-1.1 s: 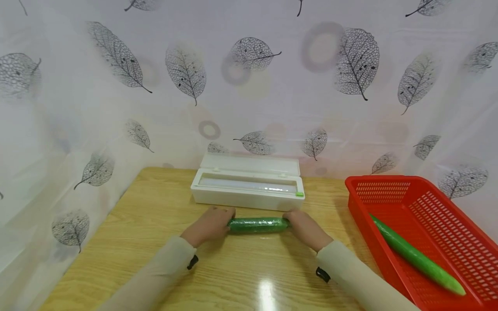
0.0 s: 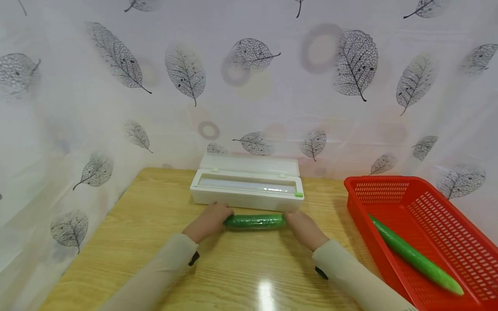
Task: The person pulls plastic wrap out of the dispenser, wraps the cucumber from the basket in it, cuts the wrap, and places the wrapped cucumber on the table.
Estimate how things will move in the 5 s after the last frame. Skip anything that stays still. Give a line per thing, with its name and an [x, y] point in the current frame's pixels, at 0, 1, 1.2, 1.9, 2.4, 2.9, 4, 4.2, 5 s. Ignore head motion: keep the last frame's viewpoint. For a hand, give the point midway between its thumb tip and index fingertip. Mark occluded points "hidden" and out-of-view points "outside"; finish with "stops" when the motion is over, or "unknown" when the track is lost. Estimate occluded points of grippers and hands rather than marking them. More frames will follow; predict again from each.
left hand: [228, 224] [220, 221] [218, 222] [217, 225] [217, 227] [216, 224] [219, 215] stops
right hand: [288, 220] [266, 220] [267, 221] [269, 222] [268, 220] [270, 220] [274, 220] [278, 224] [287, 222]

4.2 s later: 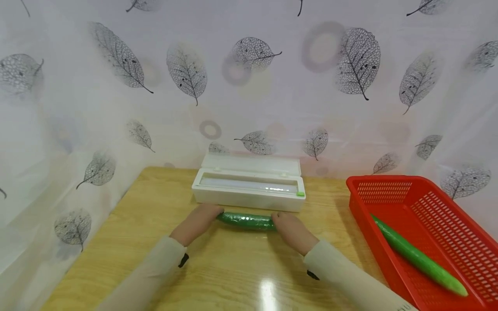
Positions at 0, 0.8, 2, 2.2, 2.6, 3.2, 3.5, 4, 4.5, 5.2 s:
green cucumber wrapped in plastic: [247, 221] [248, 222] [248, 221] [249, 220] [248, 225] [248, 229] [247, 229] [213, 220] [167, 195] [156, 201]
left hand: [219, 218] [217, 216] [229, 223] [228, 223] [231, 223] [252, 229] [251, 228] [217, 218] [170, 194] [158, 197]
right hand: [279, 223] [289, 222] [276, 221] [277, 220] [279, 223] [280, 214] [292, 191] [296, 192] stops

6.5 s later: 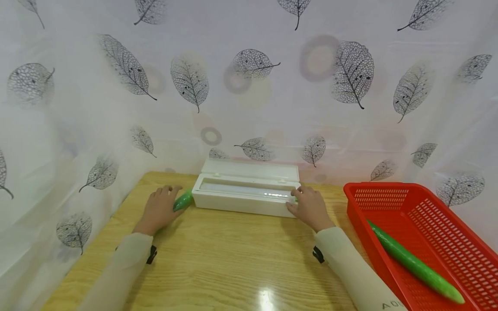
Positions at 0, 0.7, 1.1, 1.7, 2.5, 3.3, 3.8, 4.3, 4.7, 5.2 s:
left hand: [181, 200] [204, 196] [210, 197] [225, 197] [226, 191] [214, 182] [212, 180] [210, 178] [207, 177] [204, 179]
right hand: [290, 200] [290, 203] [289, 203] [279, 199] [277, 194] [289, 187] [290, 183] [293, 180] stops

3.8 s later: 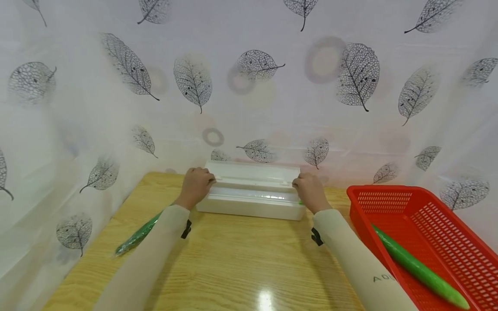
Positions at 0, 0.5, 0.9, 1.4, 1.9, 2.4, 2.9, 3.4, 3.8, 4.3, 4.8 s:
left hand: [214, 181] [212, 180] [209, 178] [207, 180] [205, 179] [203, 179] [202, 179] [200, 181] [198, 183] [196, 183] [194, 181]
right hand: [293, 185] [296, 182] [298, 180] [300, 180] [301, 181] [303, 182] [304, 181] [306, 184] [307, 185] [310, 186] [312, 184]

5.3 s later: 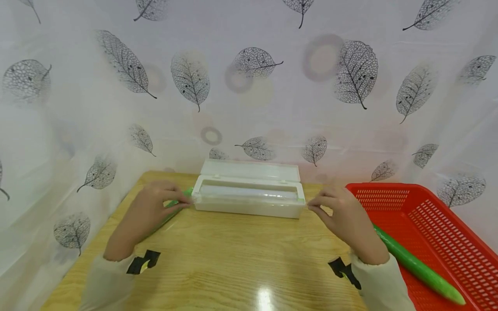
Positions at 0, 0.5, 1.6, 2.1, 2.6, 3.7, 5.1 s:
green cucumber: [414, 263] [414, 263] [414, 263] [414, 263] [414, 263] [414, 263] [407, 250]
clear plastic wrap sheet: [249, 200] [246, 222] [244, 230] stops
left hand: [189, 207] [189, 251] [190, 259] [204, 253] [208, 222] [201, 177] [201, 179]
right hand: [309, 209] [301, 253] [296, 265] [291, 256] [289, 235] [389, 229] [381, 232]

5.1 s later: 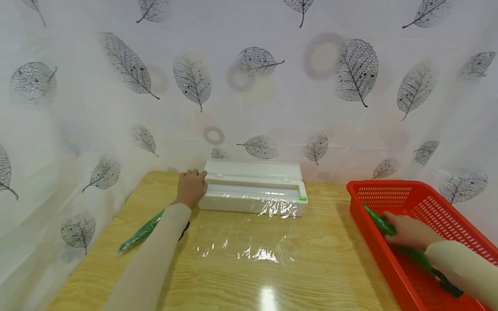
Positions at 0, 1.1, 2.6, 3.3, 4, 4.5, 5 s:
green cucumber: [409, 246] [387, 179] [282, 200] [258, 193] [252, 209] [251, 219] [249, 235]
left hand: [204, 178] [202, 178] [256, 198] [235, 195] [231, 210] [243, 221] [240, 236]
right hand: [383, 229] [365, 177] [268, 202] [285, 194] [280, 213] [275, 223] [279, 240]

